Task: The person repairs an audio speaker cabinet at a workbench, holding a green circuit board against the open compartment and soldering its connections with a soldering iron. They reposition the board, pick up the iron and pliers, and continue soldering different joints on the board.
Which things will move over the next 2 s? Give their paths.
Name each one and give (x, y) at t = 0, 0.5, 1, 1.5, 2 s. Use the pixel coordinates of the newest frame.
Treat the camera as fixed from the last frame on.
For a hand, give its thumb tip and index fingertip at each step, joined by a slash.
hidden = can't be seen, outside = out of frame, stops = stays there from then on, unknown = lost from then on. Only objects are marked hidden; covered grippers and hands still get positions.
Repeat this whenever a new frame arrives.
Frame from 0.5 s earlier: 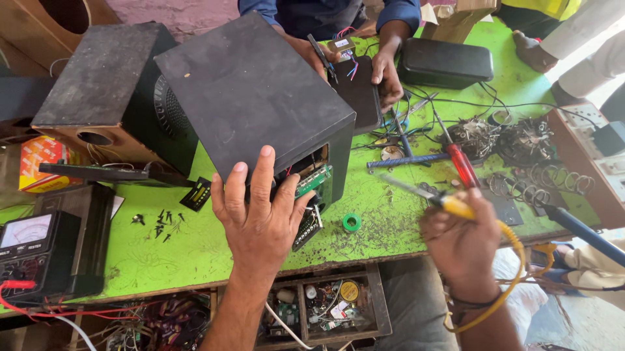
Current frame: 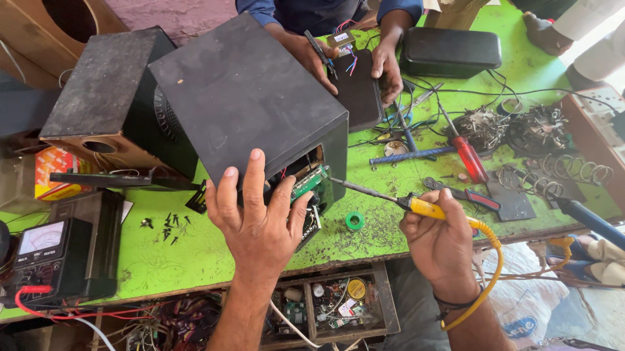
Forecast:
yellow soldering iron: (418, 206) (414, 204) (419, 207) (423, 180) (430, 182)
right hand: (450, 192)/(429, 200) (445, 192)/(424, 199) (452, 199)/(433, 201) (449, 161)/(434, 170) (464, 161)/(449, 169)

